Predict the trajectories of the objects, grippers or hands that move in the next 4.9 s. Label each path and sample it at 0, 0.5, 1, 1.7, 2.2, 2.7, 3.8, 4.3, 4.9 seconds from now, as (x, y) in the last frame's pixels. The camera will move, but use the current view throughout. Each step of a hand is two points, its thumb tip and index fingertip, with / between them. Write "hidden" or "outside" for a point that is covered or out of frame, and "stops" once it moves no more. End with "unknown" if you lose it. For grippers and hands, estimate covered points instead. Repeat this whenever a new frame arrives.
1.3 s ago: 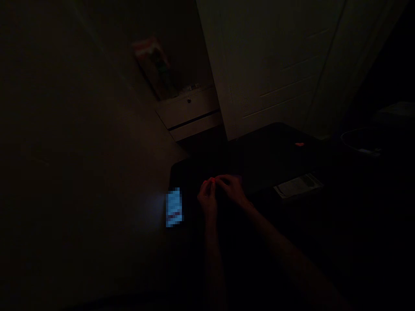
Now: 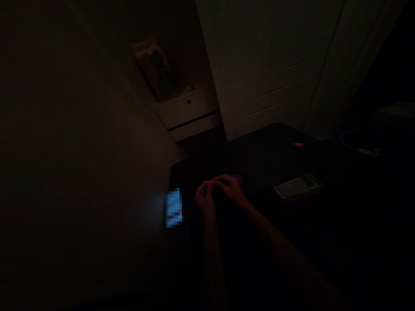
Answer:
small red clay piece: hidden hidden hidden hidden hidden (235, 169) (230, 173) (222, 180) (229, 201)
right hand: (214, 181)/(212, 181) (214, 182)/(213, 182) (215, 182)/(213, 183) (215, 181)/(213, 181) (212, 186)/(209, 180) (232, 171)/(232, 167) (231, 175)/(228, 172) (224, 181)/(221, 181) (233, 202)/(230, 200)

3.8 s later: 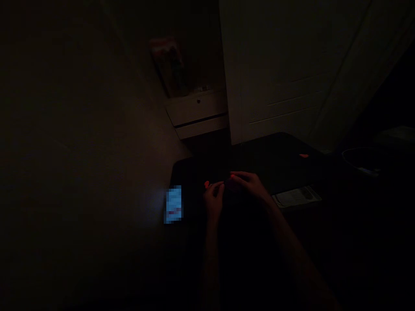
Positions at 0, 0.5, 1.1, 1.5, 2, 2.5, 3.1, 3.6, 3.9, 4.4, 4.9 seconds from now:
small red clay piece: (232, 176) (224, 182) (230, 203) (238, 224) (239, 226) (244, 229) (237, 218) (237, 221) (237, 220) (234, 222) (232, 219)
left hand: (224, 185)/(223, 183) (224, 186)/(224, 185) (227, 207)/(228, 202) (233, 227)/(238, 222) (231, 231)/(237, 226) (235, 232)/(244, 228) (234, 224)/(238, 221) (237, 226)/(237, 218) (237, 224)/(238, 220) (234, 225)/(235, 221) (230, 223)/(231, 220)
right hand: (233, 178)/(230, 174) (226, 184)/(223, 183) (234, 204)/(231, 202) (246, 229)/(240, 221) (246, 229)/(244, 226) (250, 228)/(244, 226) (245, 223)/(241, 216) (248, 232)/(240, 222) (251, 230)/(238, 223) (254, 235)/(236, 225) (245, 227)/(235, 216)

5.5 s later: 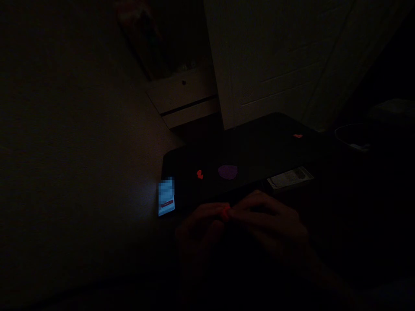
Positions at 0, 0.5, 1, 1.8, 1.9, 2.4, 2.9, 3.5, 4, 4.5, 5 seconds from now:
small red clay piece: (225, 212) (224, 215) (227, 217) (224, 203) (224, 202) (222, 180) (222, 170) stops
left hand: (223, 219)/(225, 213) (224, 219)/(221, 218) (229, 220)/(226, 218) (226, 212)/(224, 212) (222, 201)/(222, 203) (221, 182)/(224, 176) (224, 185)/(226, 178) (220, 172)/(222, 169) (222, 173)/(222, 169) (222, 172)/(223, 169) (223, 169)/(222, 168)
right hand: (240, 222)/(228, 214) (244, 221)/(223, 219) (246, 221)/(228, 216) (243, 215)/(225, 209) (234, 212)/(223, 200) (228, 172)/(225, 171) (223, 168)/(222, 168) (227, 163)/(224, 161) (226, 166)/(223, 168) stops

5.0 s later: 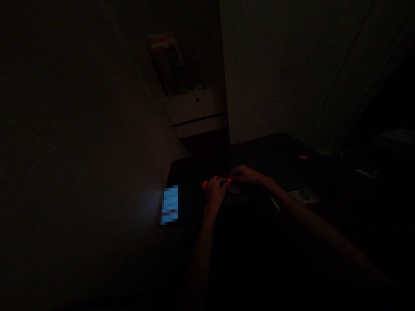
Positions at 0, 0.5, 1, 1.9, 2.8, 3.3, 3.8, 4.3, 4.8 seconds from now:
left hand: (229, 182)/(228, 181) (227, 181)/(228, 182) (228, 181)/(230, 183) (229, 181)/(230, 182) (225, 183)/(228, 181) (213, 177)/(214, 174) (210, 184)/(209, 183) stops
right hand: (232, 179)/(229, 181) (231, 181)/(230, 182) (233, 181)/(231, 183) (233, 181)/(231, 182) (235, 184)/(228, 182) (235, 182)/(227, 176) (236, 177)/(229, 170) (211, 188)/(205, 184) (212, 189)/(208, 187)

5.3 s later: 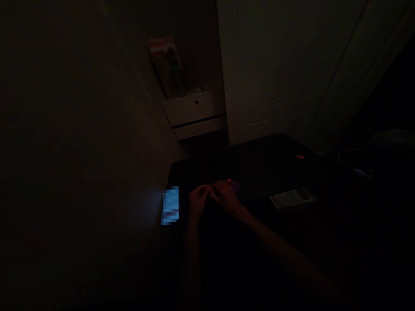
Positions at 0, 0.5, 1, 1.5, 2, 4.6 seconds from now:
left hand: (210, 188)/(210, 187) (210, 187)/(210, 186) (206, 185)/(206, 184) (209, 187)/(209, 184) (209, 187)/(210, 185) (207, 182)/(206, 178)

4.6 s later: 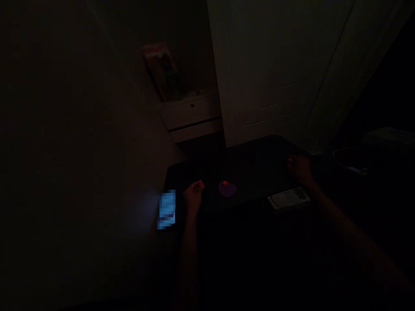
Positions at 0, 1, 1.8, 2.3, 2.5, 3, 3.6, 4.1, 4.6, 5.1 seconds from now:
orange clay lump: hidden (214, 193) (213, 193) (224, 188) (237, 178) (246, 178) stops
small orange clay piece: hidden hidden hidden (209, 194) (211, 191) (214, 193) (213, 195) (215, 194) (213, 192) (204, 181)
left hand: (203, 184)/(202, 181) (214, 193)/(216, 195) (212, 194)/(213, 200) (208, 191)/(211, 195) (210, 190)/(213, 191) (216, 194)/(214, 190) (215, 195)/(210, 189) (215, 195)/(213, 192) (215, 194)/(214, 190) (202, 179)/(204, 180)

